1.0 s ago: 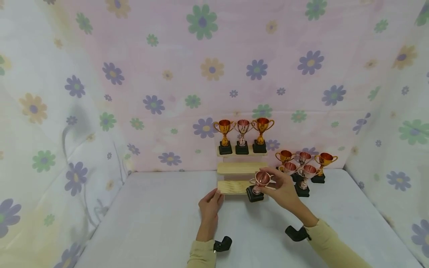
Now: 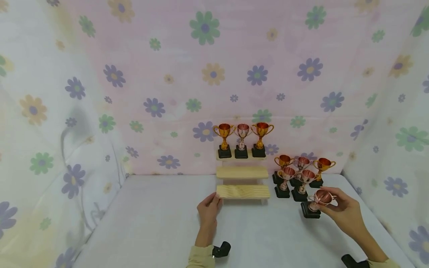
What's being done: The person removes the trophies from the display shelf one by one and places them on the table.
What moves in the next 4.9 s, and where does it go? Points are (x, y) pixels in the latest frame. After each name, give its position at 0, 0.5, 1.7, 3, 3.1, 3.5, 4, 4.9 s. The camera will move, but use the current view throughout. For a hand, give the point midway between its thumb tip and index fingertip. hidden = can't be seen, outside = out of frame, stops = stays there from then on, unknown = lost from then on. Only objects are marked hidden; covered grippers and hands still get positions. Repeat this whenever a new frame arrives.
rose-gold trophy: (317, 203) (325, 199) (325, 188) stops
left hand: (213, 194) (213, 194) (213, 194) (213, 194) (211, 193) (209, 183) (211, 137) (215, 131)
right hand: (314, 198) (325, 193) (323, 179) (319, 211) (309, 218) (273, 207) (262, 192) (264, 193)

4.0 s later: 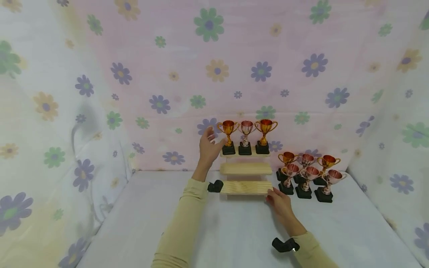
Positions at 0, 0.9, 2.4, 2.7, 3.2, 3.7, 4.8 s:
gold trophy: (229, 138) (222, 138) (207, 167) stops
rose-gold trophy: (245, 138) (245, 138) (245, 138) (245, 138) (245, 138) (245, 138) (242, 163)
left hand: (215, 133) (219, 128) (204, 159) (202, 160) (204, 144) (236, 129) (240, 156)

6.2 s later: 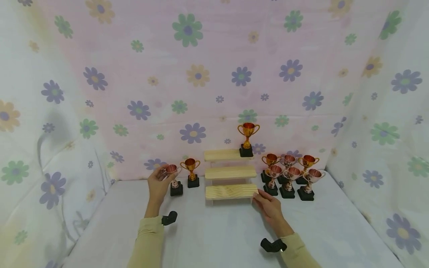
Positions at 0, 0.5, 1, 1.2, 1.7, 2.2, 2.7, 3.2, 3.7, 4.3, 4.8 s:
gold trophy: (247, 140) (247, 140) (247, 140) (247, 140) (247, 140) (247, 140) (247, 140) (247, 140) (247, 140) (237, 149) (208, 175)
left hand: (168, 168) (168, 166) (168, 167) (168, 167) (161, 171) (162, 165) (213, 152) (238, 131) (245, 128) (234, 138) (201, 166)

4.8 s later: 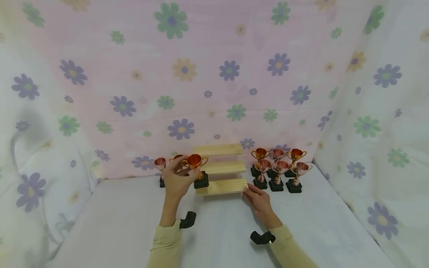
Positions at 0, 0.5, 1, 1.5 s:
gold trophy: (198, 171) (152, 185) (145, 180) (144, 176)
left hand: (190, 163) (142, 176) (136, 171) (136, 166)

